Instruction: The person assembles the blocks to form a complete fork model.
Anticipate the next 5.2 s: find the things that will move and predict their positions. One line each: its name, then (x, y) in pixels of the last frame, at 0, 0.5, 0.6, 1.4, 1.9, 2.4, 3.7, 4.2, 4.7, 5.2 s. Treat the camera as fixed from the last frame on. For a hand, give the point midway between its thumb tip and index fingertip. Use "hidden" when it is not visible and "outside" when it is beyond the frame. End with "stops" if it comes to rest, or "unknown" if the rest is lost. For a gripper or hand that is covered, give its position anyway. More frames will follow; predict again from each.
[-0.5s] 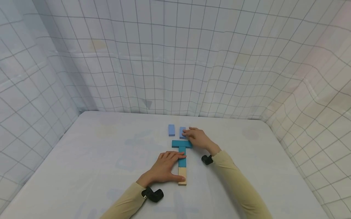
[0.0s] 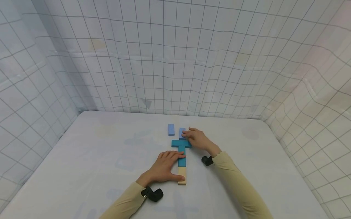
right hand: (180, 136) (180, 137) (180, 137) (180, 138) (179, 138) (179, 139) (177, 142) (177, 143) stops

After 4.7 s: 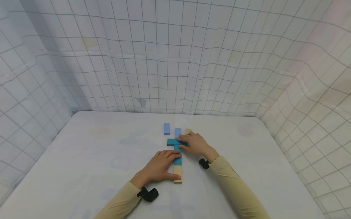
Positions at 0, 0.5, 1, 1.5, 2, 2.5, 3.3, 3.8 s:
left hand: (176, 166) (176, 170) (169, 158) (158, 133) (159, 125) (161, 128) (161, 131) (161, 131)

